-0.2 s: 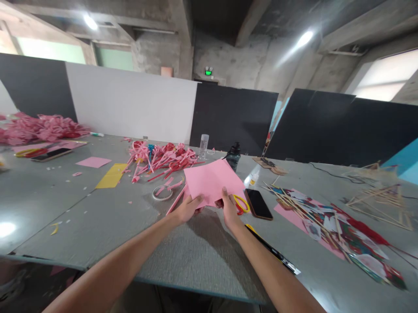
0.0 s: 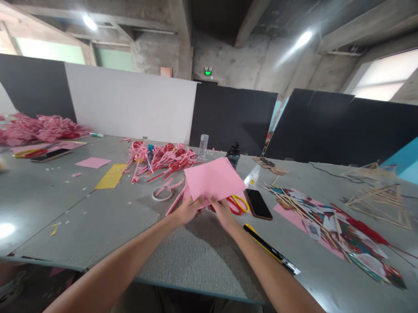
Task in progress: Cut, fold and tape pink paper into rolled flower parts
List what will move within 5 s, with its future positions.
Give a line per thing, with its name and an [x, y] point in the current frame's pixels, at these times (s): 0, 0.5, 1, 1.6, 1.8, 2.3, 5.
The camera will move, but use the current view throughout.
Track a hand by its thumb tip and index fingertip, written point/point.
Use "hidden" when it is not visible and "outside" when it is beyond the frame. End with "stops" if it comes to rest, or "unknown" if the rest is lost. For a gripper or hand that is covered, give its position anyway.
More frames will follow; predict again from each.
left hand: [205, 195]/[202, 204] [210, 202]/[205, 205] [210, 207]/[204, 210] [209, 205]/[204, 209] [209, 205]/[204, 209] [209, 204]/[204, 209] [208, 200]/[205, 208]
right hand: [210, 193]/[211, 202] [208, 194]/[207, 199] [237, 183]/[231, 193] [234, 183]/[229, 198] [226, 185]/[222, 200] [219, 188]/[217, 201] [231, 183]/[230, 196]

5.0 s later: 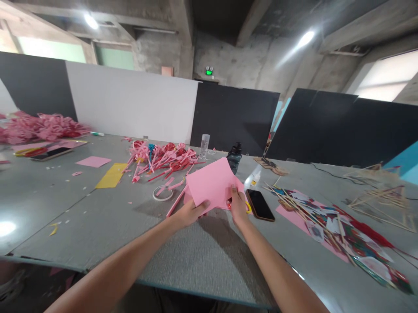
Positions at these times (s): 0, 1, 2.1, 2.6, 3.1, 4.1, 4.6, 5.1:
folded pink paper sheet: [213, 183] [214, 179] [220, 181] [220, 183] [219, 183] [212, 186] [214, 193] [206, 186]
left hand: [210, 201]/[206, 209] [211, 203]/[208, 207] [206, 194]/[207, 210] [200, 190]/[201, 189] [206, 194]/[204, 191] [201, 201]/[202, 185] [200, 195]/[200, 194] [196, 192]/[194, 187]
right hand: [233, 184]/[231, 196] [210, 196]/[212, 201] [239, 184]/[233, 195] [236, 183]/[232, 195] [233, 185]/[228, 197] [221, 191]/[227, 182] [221, 194]/[217, 191] unknown

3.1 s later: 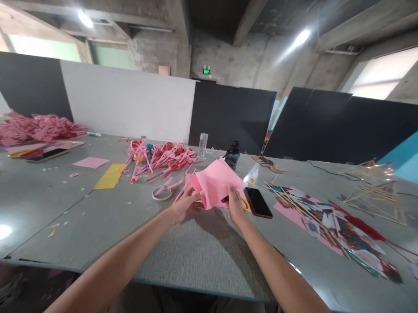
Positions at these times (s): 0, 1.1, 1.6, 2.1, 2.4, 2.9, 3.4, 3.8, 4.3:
folded pink paper sheet: [217, 182] [210, 184] [213, 192] [205, 184] [201, 186] [199, 184] [201, 188] [195, 186] [192, 187]
red and yellow scissors: [244, 203] [244, 203] [244, 203] [239, 202] [237, 202] [235, 199] [234, 196] [233, 194] [239, 185]
left hand: [205, 192]/[203, 190] [200, 199]/[201, 184] [199, 193]/[199, 193] [195, 191]/[193, 186] [193, 189]/[188, 184] [192, 186]/[188, 181] [192, 187]/[190, 181] [186, 186]/[184, 178] [184, 185]/[182, 179]
right hand: [232, 183]/[227, 195] [220, 190]/[226, 180] [220, 192]/[216, 189] unknown

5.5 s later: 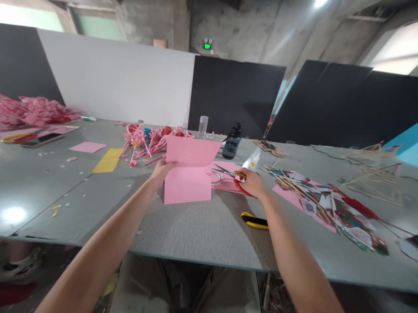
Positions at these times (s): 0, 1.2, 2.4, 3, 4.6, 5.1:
folded pink paper sheet: [190, 169] hidden [195, 173] stops
right hand: [235, 179]/[236, 175] [233, 182]/[230, 181] stops

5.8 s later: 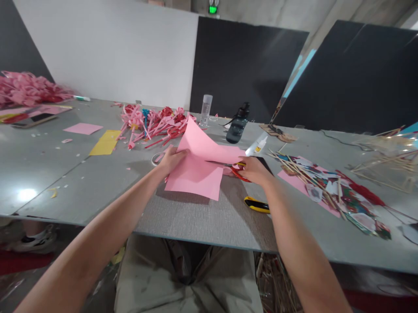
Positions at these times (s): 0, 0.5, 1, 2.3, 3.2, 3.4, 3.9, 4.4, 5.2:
folded pink paper sheet: [199, 160] [199, 159] hidden [204, 161] [205, 161] stops

